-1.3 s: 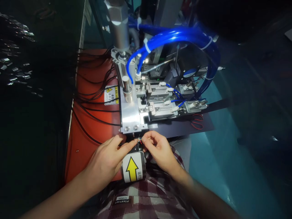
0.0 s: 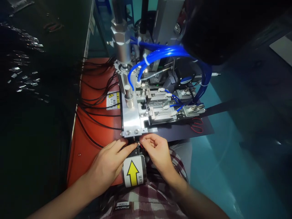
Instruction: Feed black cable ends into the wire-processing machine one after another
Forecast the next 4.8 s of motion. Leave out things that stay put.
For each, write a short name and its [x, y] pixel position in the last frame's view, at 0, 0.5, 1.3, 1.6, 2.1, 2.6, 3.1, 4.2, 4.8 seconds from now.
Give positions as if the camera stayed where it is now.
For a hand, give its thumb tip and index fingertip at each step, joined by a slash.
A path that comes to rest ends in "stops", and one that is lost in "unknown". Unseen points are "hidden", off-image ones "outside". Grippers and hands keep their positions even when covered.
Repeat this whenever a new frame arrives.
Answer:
left hand: [126, 152]/[136, 145] [126, 152]/[136, 145] [126, 151]/[137, 145] [127, 152]/[137, 145] [127, 151]/[134, 145] [125, 152]/[134, 147] [120, 152]/[126, 151] [120, 154]/[129, 145] [107, 166]/[116, 150]
right hand: [140, 139]/[141, 143] [143, 140]/[143, 144] [144, 146]/[143, 150] [145, 144]/[144, 150] [143, 140]/[143, 146] [142, 139]/[143, 144] [142, 139]/[143, 144] [142, 140]/[143, 145] [158, 141]/[155, 148]

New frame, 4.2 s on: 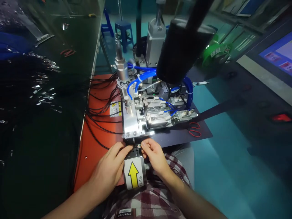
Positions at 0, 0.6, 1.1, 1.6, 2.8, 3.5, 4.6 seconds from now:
black cable with stripped end: [96, 139] [97, 141] [104, 132] stops
black cable with stripped end: hidden hidden hidden [65, 182] [90, 168] [92, 163] [92, 164]
left hand: [123, 156]/[131, 148] [111, 168]/[119, 153] [98, 168]/[108, 161] [74, 166]/[81, 160] [141, 165]/[144, 166] [143, 161]/[143, 165] [144, 163]/[139, 166]
right hand: [142, 142]/[143, 148] [157, 144]/[155, 150] [160, 148]/[159, 154] [167, 148]/[165, 150] [151, 153]/[147, 155] [150, 153]/[149, 159] [145, 162]/[146, 167]

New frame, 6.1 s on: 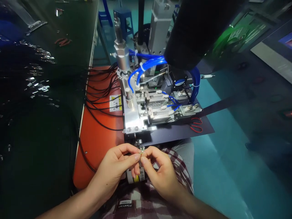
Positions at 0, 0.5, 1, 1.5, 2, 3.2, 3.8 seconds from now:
black cable with stripped end: [88, 161] [88, 160] [89, 160] [89, 162] [88, 165] [90, 157] [94, 141]
left hand: [142, 153]/[141, 156] [141, 149]/[139, 156] [142, 152]/[140, 158] [141, 152]/[140, 159] [142, 152]/[139, 159] [139, 152]/[140, 155] [132, 148]/[140, 142]
right hand: [143, 156]/[142, 163] [142, 157]/[141, 162] [143, 153]/[145, 157] [144, 152]/[144, 156] [143, 152]/[142, 155] [143, 150]/[145, 156] [143, 139]/[145, 144]

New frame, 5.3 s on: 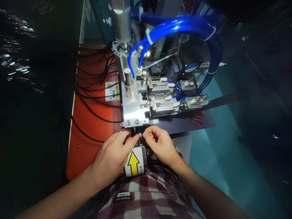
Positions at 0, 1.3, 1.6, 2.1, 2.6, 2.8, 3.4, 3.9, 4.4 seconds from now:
left hand: [130, 144]/[138, 135] [130, 144]/[139, 136] [125, 141]/[129, 141] [126, 138]/[131, 140] [127, 139]/[130, 141] [127, 139]/[130, 141] [123, 140]/[128, 141] [127, 147]/[137, 137] [130, 146]/[139, 137]
right hand: [144, 134]/[145, 139] [143, 134]/[145, 139] [142, 134]/[145, 138] [142, 133]/[141, 131] [143, 132]/[143, 136] stops

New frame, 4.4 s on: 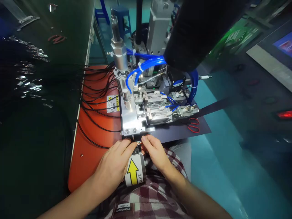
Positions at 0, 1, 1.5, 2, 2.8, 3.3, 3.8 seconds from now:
black cable with stripped end: [89, 140] [88, 140] [89, 138] [98, 127] stops
black cable with stripped end: hidden hidden hidden hidden [68, 167] [82, 168] [86, 164]
left hand: [130, 154]/[138, 145] [108, 161]/[117, 148] [109, 164]/[117, 149] [90, 212]/[93, 217] [95, 177]/[104, 170] [140, 161]/[145, 164] [140, 154]/[143, 166]
right hand: [141, 137]/[142, 145] [140, 138]/[142, 144] [158, 134]/[153, 139] [165, 137]/[161, 142] [144, 166]/[142, 153] [148, 158]/[147, 157] [147, 151]/[145, 157]

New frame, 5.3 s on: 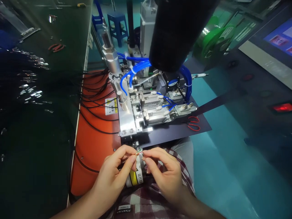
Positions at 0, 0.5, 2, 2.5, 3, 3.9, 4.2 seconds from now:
right hand: [147, 159]/[142, 157] [143, 155]/[144, 159] [144, 159]/[143, 159] [144, 156]/[144, 158] [147, 162]/[143, 158] [143, 157]/[144, 163] [143, 155]/[144, 159]

